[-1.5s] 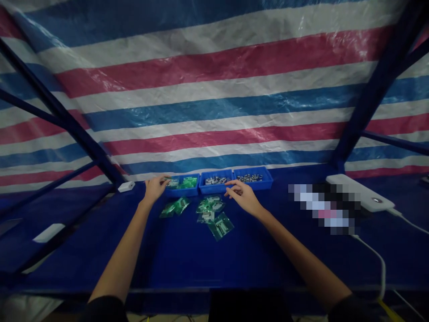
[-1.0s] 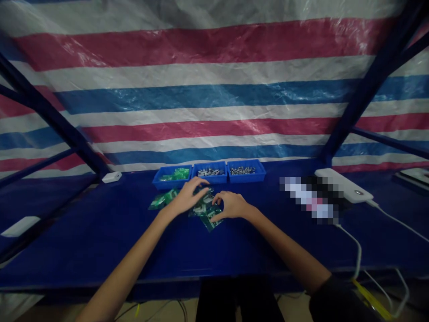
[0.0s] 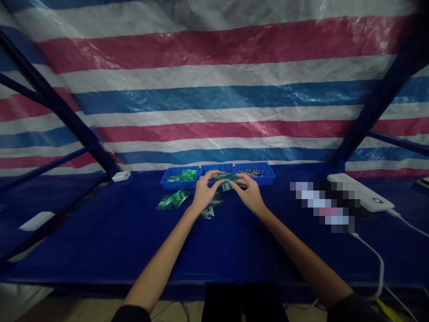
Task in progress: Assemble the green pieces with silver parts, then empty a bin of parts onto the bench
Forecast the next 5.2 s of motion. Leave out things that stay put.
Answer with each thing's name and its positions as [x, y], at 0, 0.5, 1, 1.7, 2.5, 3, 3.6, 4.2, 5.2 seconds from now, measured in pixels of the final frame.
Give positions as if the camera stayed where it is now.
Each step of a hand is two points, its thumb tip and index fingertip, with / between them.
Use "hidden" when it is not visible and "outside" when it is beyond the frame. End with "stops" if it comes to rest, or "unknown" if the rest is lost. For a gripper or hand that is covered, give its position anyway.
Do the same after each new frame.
small green plastic bag of parts: [226, 179] [168, 174] [169, 174] hidden hidden hidden hidden hidden hidden
small green plastic bag of parts: [213, 198] [213, 198] [213, 198] [213, 198] [223, 181] [190, 167] [174, 173] hidden hidden
small green plastic bag of parts: [206, 200] [206, 200] [206, 200] [206, 200] [206, 200] [206, 200] [206, 200] hidden [226, 193]
left hand: [224, 180]/[223, 175] [160, 172]/[160, 167] [161, 171]/[163, 168] [174, 175]/[172, 177] [224, 181]/[220, 178] [195, 167]/[193, 167] [174, 172]/[176, 171] [220, 192]/[222, 184] [224, 193]/[225, 194]
right hand: [232, 184]/[232, 179] [230, 182]/[226, 178] [231, 182]/[226, 180] [220, 209]/[213, 199] [227, 185]/[227, 180] [229, 187]/[228, 174] [223, 198]/[220, 195] [228, 195]/[225, 194] [228, 189]/[228, 192]

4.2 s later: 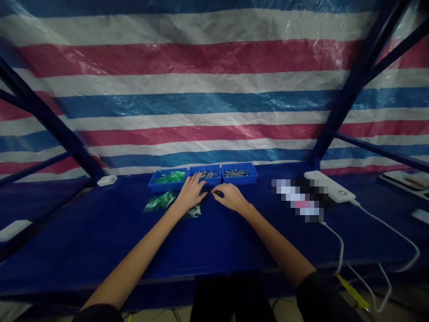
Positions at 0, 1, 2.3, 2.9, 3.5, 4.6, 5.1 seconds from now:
small green plastic bag of parts: hidden [208, 190] [164, 176] [163, 172] hidden hidden hidden
small green plastic bag of parts: [189, 203] [189, 203] [189, 203] [189, 203] [190, 199] [207, 179] [211, 180]
left hand: [207, 192]/[209, 185] [210, 192]/[211, 194] [160, 176]/[165, 178] [164, 170]/[162, 174] [199, 202]/[194, 196] [211, 178]/[208, 177] [210, 184]/[210, 184]
right hand: [214, 195]/[211, 194] [213, 189]/[213, 191] [215, 182]/[212, 183] [215, 183]/[212, 184] [212, 190]/[209, 192] [214, 182]/[215, 179] [220, 181]/[216, 185]

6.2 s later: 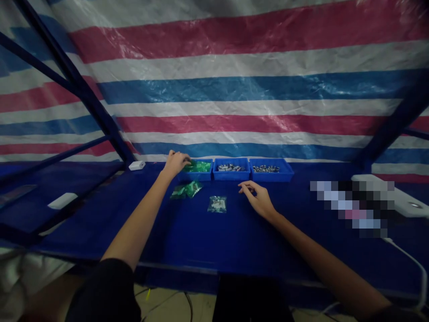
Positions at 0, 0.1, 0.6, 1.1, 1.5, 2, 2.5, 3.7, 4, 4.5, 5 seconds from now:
small green bag of silver parts: [217, 205] [217, 205] [225, 199] [229, 181] [232, 180] [236, 177] [236, 180] [181, 146] [182, 153] [188, 163] hidden
left hand: [192, 161]/[190, 163] [192, 159]/[190, 162] [225, 174]/[226, 176] [235, 179]/[232, 180] [234, 180]/[234, 177] [235, 181]/[234, 175] [233, 184]/[231, 184] [178, 146]/[179, 145] [178, 153]/[182, 154] [185, 160]/[188, 162] [190, 158]/[192, 156]
right hand: [243, 186]/[238, 187] [240, 189]/[236, 189] [224, 207]/[224, 195] [234, 184]/[235, 180] [236, 182]/[238, 177] [241, 180]/[240, 171] [247, 179]/[244, 173] [245, 180]/[241, 182] stops

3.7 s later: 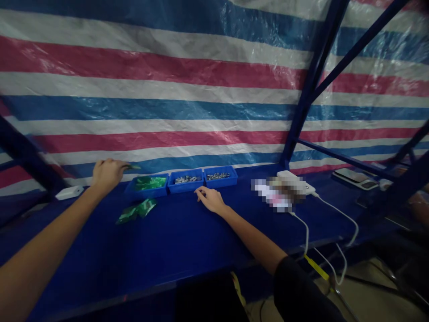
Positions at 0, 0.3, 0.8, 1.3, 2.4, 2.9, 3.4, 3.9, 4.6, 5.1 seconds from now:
small green bag of silver parts: [132, 166] [134, 174] [142, 183] hidden hidden hidden hidden hidden hidden hidden
small green plastic bag of parts: [146, 207] [146, 207] [146, 207] [146, 207] [146, 207] [190, 208] [194, 206] [201, 196] [187, 200] [150, 184]
small green plastic bag of parts: [127, 216] [127, 216] [127, 216] [127, 216] [127, 216] [182, 209] [187, 208] hidden hidden [169, 210]
small green plastic bag of parts: hidden hidden hidden hidden [170, 212] [187, 211] [191, 212] [184, 213] stops
left hand: [128, 167]/[129, 166] [129, 174]/[134, 175] [138, 181]/[143, 183] [143, 178]/[147, 176] [146, 207]/[142, 202] [183, 208]/[181, 203] [187, 200]/[190, 198] [191, 197]/[190, 196] [185, 197]/[180, 205] [152, 180]/[153, 179]
right hand: [198, 192]/[196, 194] [198, 194]/[195, 196] [197, 193]/[195, 196] [197, 193]/[195, 196] [197, 198]/[194, 198] [193, 199]/[194, 198] [194, 212]/[196, 200] [194, 204]/[196, 190] [193, 201]/[193, 190] [198, 188]/[196, 189]

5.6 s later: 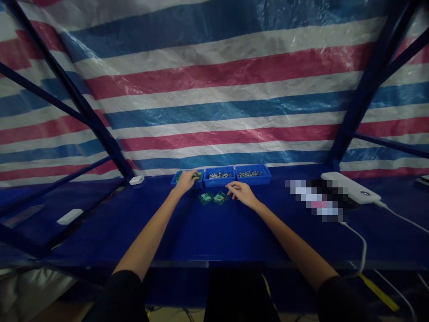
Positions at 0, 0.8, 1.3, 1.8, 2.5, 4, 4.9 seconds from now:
small green plastic bag of parts: [205, 199] [224, 197] [223, 193] [222, 189] [223, 187] [186, 176] [193, 174]
left hand: [198, 177]/[200, 177] [224, 202]/[223, 196] [225, 196]/[225, 193] [225, 190]/[223, 190] [224, 190]/[222, 189] [191, 177]/[192, 175] [193, 177]/[196, 178]
right hand: [228, 187]/[226, 189] [230, 201]/[228, 191] [230, 190]/[229, 190] [227, 188]/[227, 186] stops

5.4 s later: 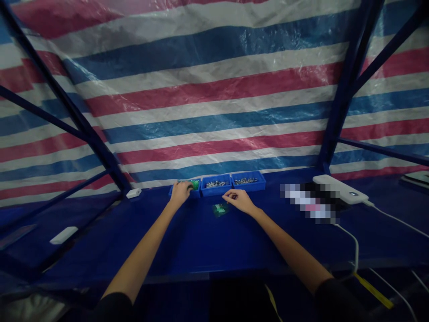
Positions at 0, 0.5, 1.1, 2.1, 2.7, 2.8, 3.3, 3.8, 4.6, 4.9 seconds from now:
small green plastic bag of parts: [221, 209] [221, 209] [221, 209] [219, 210] [221, 209] [221, 208] [223, 194] [222, 197] [175, 185] [176, 187]
left hand: [191, 188]/[194, 189] [192, 189]/[196, 191] [190, 188]/[193, 191] [192, 192]/[195, 190] [192, 192]/[196, 191] [192, 192]/[195, 191] [221, 195]/[218, 189] [221, 202]/[221, 203] [182, 185]/[182, 184] [176, 187]/[178, 185]
right hand: [224, 198]/[224, 199] [223, 200]/[223, 201] [223, 203]/[222, 203] [221, 208]/[219, 201] [220, 217]/[217, 204] [221, 217]/[218, 202] [222, 201]/[225, 182] [225, 196]/[225, 198] [222, 196]/[222, 190] [222, 195]/[221, 191]

